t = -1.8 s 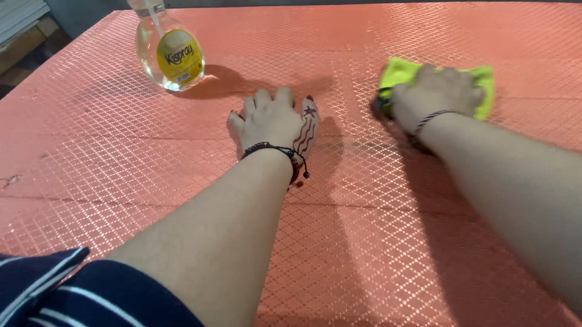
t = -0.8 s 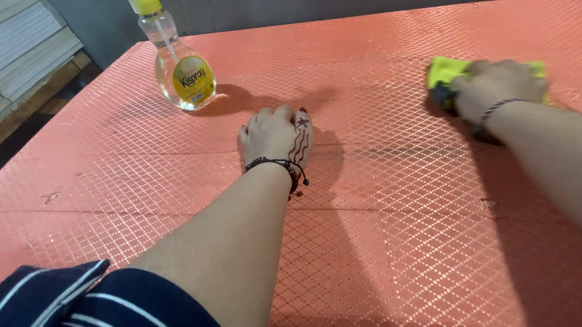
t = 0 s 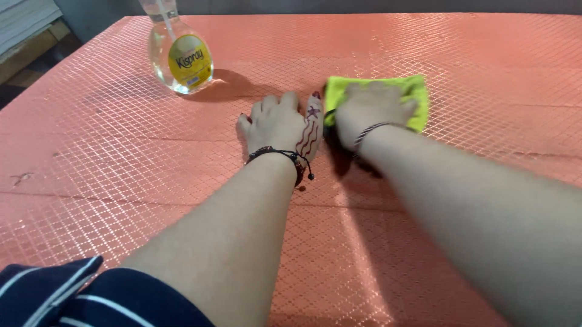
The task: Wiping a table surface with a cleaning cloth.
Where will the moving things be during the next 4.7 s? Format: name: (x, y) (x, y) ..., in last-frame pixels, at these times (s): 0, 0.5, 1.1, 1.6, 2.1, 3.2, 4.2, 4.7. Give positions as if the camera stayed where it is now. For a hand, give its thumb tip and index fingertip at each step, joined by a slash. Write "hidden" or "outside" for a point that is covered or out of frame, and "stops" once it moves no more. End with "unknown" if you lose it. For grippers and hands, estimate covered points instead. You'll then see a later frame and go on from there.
yellow-green cleaning cloth: (376, 106) (412, 99) (492, 102) (353, 111) (450, 99) (369, 119) (472, 108) (368, 114)
left hand: (314, 99)/(290, 104) (306, 103)/(293, 109) (310, 101)/(291, 104) (310, 92)/(292, 103) (307, 116)/(297, 114) stops
right hand: (352, 116)/(363, 101) (395, 92)/(397, 85) (467, 102)/(471, 89) (312, 132)/(317, 107) (431, 95)/(424, 84) (339, 116)/(344, 101) (444, 106)/(447, 101) (342, 109)/(346, 98)

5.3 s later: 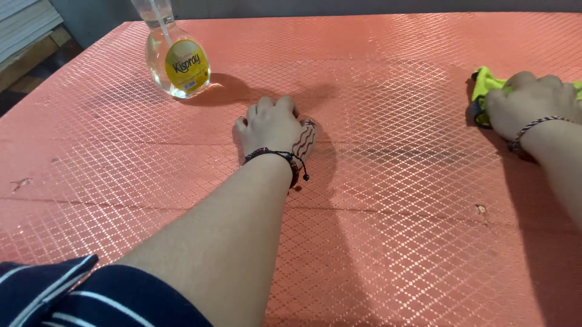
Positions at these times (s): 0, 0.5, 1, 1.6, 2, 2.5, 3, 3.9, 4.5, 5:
yellow-green cleaning cloth: (527, 102) (458, 110) (372, 120) (494, 99) (424, 117) (370, 122) (498, 89) (379, 119) (474, 93) (345, 92)
right hand: (500, 91)/(516, 87) (426, 97)/(441, 99) (338, 115)/(355, 103) (467, 90)/(475, 80) (391, 122)/(393, 105) (346, 123)/(338, 100) (464, 90)/(477, 69) (342, 120)/(348, 102) (442, 90)/(446, 71) (312, 94)/(319, 83)

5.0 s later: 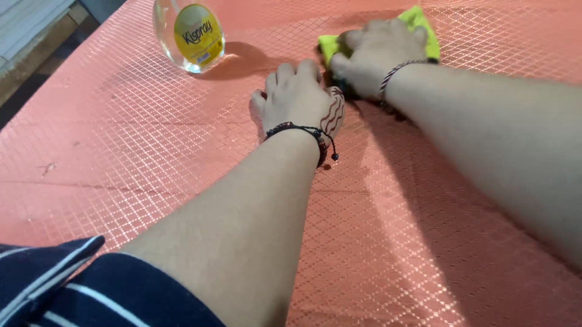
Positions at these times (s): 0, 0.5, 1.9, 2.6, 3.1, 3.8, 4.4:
yellow-green cleaning cloth: (378, 52) (558, 23) outside (410, 89) outside (426, 99) outside
left hand: (332, 89)/(315, 74) (330, 88)/(302, 70) (333, 86)/(311, 74) (331, 88)/(317, 75) (333, 84)/(319, 75) (338, 92)/(322, 80) (340, 101)/(323, 81)
right hand: (340, 56)/(349, 43) (468, 34)/(481, 25) outside (370, 83)/(375, 71) (577, 54)/outside (383, 96)/(394, 86) outside

